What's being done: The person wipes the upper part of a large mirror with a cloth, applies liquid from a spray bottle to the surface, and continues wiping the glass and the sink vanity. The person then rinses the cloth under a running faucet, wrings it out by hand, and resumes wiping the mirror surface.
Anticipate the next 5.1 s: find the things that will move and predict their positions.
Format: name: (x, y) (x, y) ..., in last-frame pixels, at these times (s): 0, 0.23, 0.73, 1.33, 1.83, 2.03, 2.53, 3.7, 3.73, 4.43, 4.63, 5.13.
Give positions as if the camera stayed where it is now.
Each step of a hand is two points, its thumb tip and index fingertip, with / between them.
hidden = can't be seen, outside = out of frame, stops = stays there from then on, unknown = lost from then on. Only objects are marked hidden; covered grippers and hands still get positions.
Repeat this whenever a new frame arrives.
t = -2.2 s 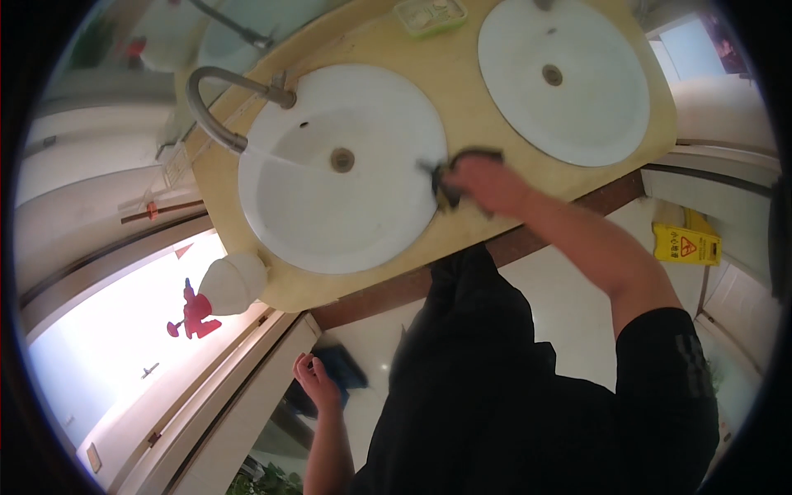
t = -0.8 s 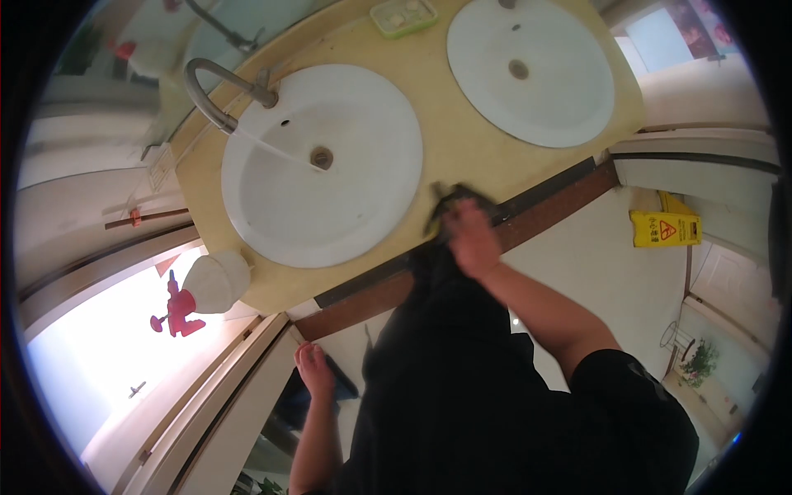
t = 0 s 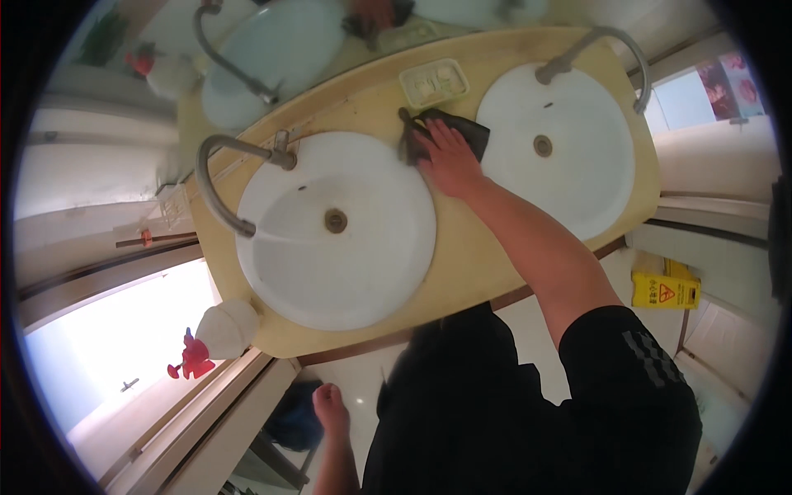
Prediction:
dark gray cloth with yellow trim: (445, 136) (451, 171) (485, 129) (421, 130) (315, 138) (405, 148) (308, 145) (507, 80) (505, 84) (478, 154) (567, 218) (511, 206)
light green soap dish: (433, 83) (433, 83) (416, 93) (382, 250) (395, 260) (394, 251) (406, 281) (406, 99) stops
left hand: (336, 386)/(331, 385) (406, 278)/(393, 266) (383, 126)/(380, 137) (355, 287)/(359, 306) (367, 299)/(373, 318) (369, 289)/(371, 308) (384, 315)/(391, 334) (371, 125)/(366, 139) (369, 124)/(365, 139) (405, 258)/(402, 263) (403, 272)/(401, 276) (407, 295)/(405, 299)
right hand: (428, 179)/(425, 148) (447, 207)/(433, 178) (478, 159)/(472, 129) (420, 157)/(405, 135) (323, 158)/(309, 148) (413, 172)/(393, 162) (314, 164)/(295, 157) (498, 109)/(500, 86) (495, 117)/(497, 94) (480, 185)/(477, 160) (570, 239)/(561, 217) (516, 224)/(516, 200)

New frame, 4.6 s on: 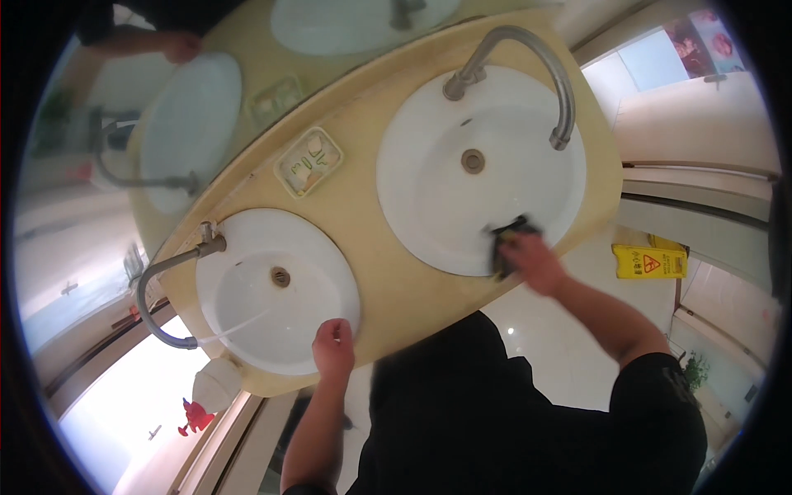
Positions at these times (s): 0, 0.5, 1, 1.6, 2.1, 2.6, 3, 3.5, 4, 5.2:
dark gray cloth with yellow trim: (511, 244) (448, 239) (472, 244) (548, 216) (441, 237) (557, 53) (588, 186) (457, 281) (595, 190) (520, 235)
left hand: (343, 324)/(343, 326) (352, 342)/(351, 344) (358, 355)/(357, 355) (396, 400)/(396, 400) (422, 407)/(423, 406) (480, 359)/(479, 359) (513, 342)/(511, 343) (499, 380)/(497, 380) (498, 375)/(496, 374) (489, 381)/(488, 381)
right hand: (515, 266)/(504, 243) (453, 258)/(454, 230) (447, 272)/(454, 241) (536, 253)/(533, 223) (452, 263)/(442, 233) (557, 84)/(555, 61) (598, 221)/(583, 200) (485, 301)/(461, 301) (601, 221)/(591, 196) (538, 255)/(519, 242)

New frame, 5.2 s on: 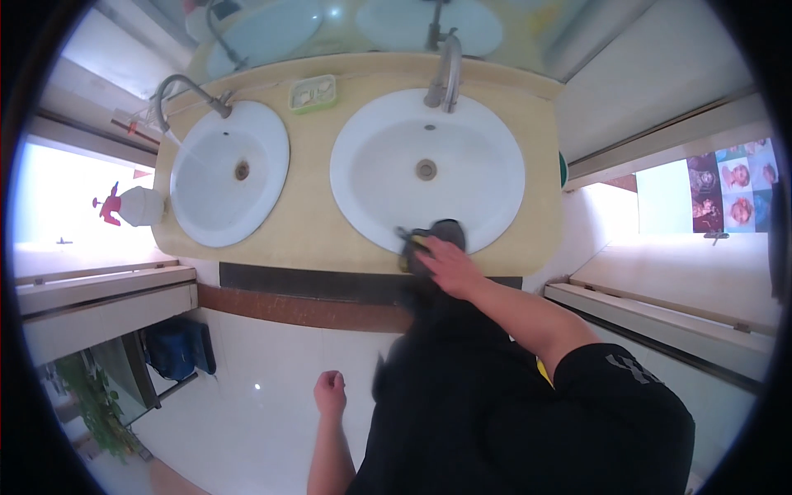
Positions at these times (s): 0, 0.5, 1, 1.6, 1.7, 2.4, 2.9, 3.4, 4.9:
dark gray cloth with yellow trim: (432, 245) (486, 118) (515, 156) (554, 135) (542, 120) (530, 248) (561, 159) (469, 269) (458, 375)
white spray bottle with red pump: (134, 207) (134, 207) (134, 207) (134, 207) (134, 207) (134, 207) (134, 207) (134, 207) (377, 303)
left hand: (338, 375)/(338, 376) (370, 373)/(370, 374) (379, 358)/(378, 360) (382, 367)/(383, 369) (387, 372)/(387, 373) (378, 347)/(377, 349) (303, 316)/(301, 317) (119, 231)/(103, 229) (384, 282)/(364, 291)
right hand: (440, 274)/(427, 249) (469, 138)/(476, 116) (500, 177)/(501, 151) (542, 136)/(549, 123) (529, 134)/(536, 122) (523, 272)/(514, 250) (546, 169)/(552, 153) (457, 271)/(473, 265) (469, 375)/(471, 374)

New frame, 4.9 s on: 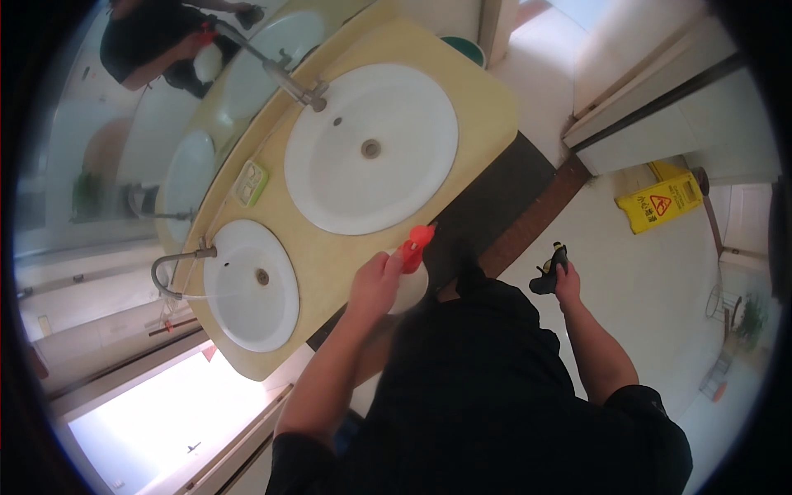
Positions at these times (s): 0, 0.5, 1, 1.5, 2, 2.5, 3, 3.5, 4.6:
dark gray cloth with yellow trim: (551, 271) (548, 271) (544, 266) (545, 269) (534, 245) (507, 175) (466, 175) (469, 171) (486, 115)
white spray bottle with red pump: (406, 272) (422, 250) (423, 251) (431, 254) (374, 308) (309, 328) (288, 288) stops
left hand: (396, 252)/(394, 272) (407, 230)/(407, 249) (413, 230)/(411, 252) (418, 230)/(420, 249) (355, 300)/(365, 313) (297, 339)/(297, 337) (283, 300)/(281, 298) stops
right hand: (558, 264)/(560, 261) (558, 266)/(560, 263) (552, 260)/(554, 255) (553, 264)/(555, 259) (539, 239)/(540, 235) (510, 174)/(513, 168) (470, 206)/(463, 187) (471, 200)/(470, 180) (494, 128)/(497, 96)

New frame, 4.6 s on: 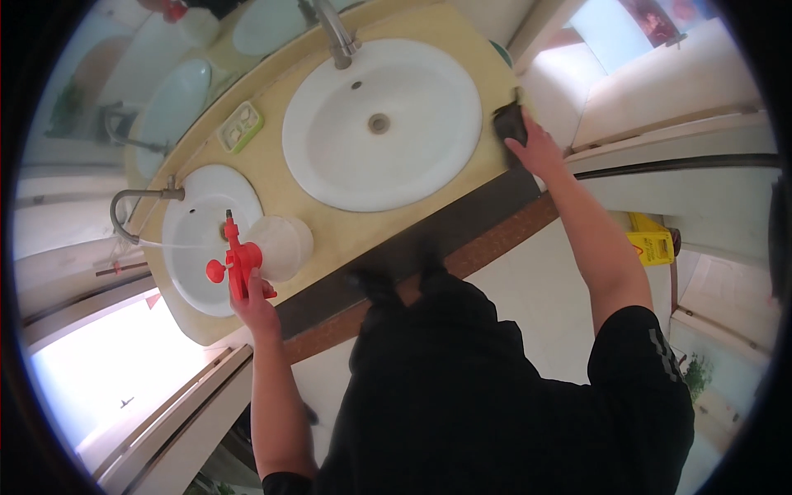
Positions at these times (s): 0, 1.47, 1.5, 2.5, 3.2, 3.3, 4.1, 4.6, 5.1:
dark gray cloth with yellow trim: (510, 125) (389, 197) (380, 196) (337, 148) (311, 111) (340, 79) (336, 79) (332, 86) (374, 87)
white spray bottle with red pump: (266, 252) (238, 305) (240, 298) (270, 241) (271, 241) (273, 244) (281, 242) (285, 238) (284, 234)
left hand: (254, 269)/(254, 264) (237, 336)/(227, 330) (241, 330)/(231, 325) (272, 272)/(258, 276) (270, 276)/(260, 280) (272, 280)/(262, 285) (282, 283)/(268, 284) (289, 278)/(274, 278) (286, 276)/(273, 276)
right hand: (515, 139)/(526, 110) (382, 196)/(393, 181) (365, 195)/(379, 185) (338, 151)/(349, 149) (306, 129)/(304, 111) (320, 107)/(322, 86) (324, 98)/(327, 75) (328, 107)/(324, 85) (372, 111)/(363, 88)

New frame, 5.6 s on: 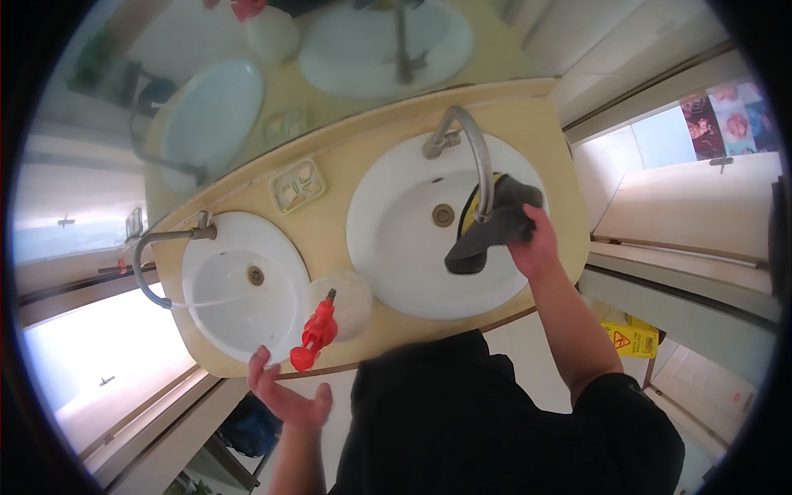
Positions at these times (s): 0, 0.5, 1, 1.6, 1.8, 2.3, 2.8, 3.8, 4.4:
dark gray cloth with yellow trim: (495, 220) (447, 149) (470, 136) (474, 165) (467, 149) (470, 151) (493, 121) (549, 248) (546, 243)
white spray bottle with red pump: (333, 313) (333, 313) (333, 313) (333, 313) (333, 313) (333, 313) (333, 313) (410, 286) (419, 246)
left hand: (330, 373)/(290, 357) (489, 227)/(479, 206) (500, 211)/(483, 210) (496, 224)/(485, 221) (507, 218)/(489, 218) (505, 216)/(489, 209) (482, 300)/(458, 255) (379, 305)/(396, 325) (403, 220)/(408, 266)
right hand: (522, 206)/(502, 200) (462, 182)/(457, 155) (436, 109)/(441, 115) (456, 148)/(447, 142) (443, 129)/(442, 133) (459, 141)/(457, 140) (496, 94)/(488, 100) (564, 227)/(553, 226) (561, 224)/(551, 223)

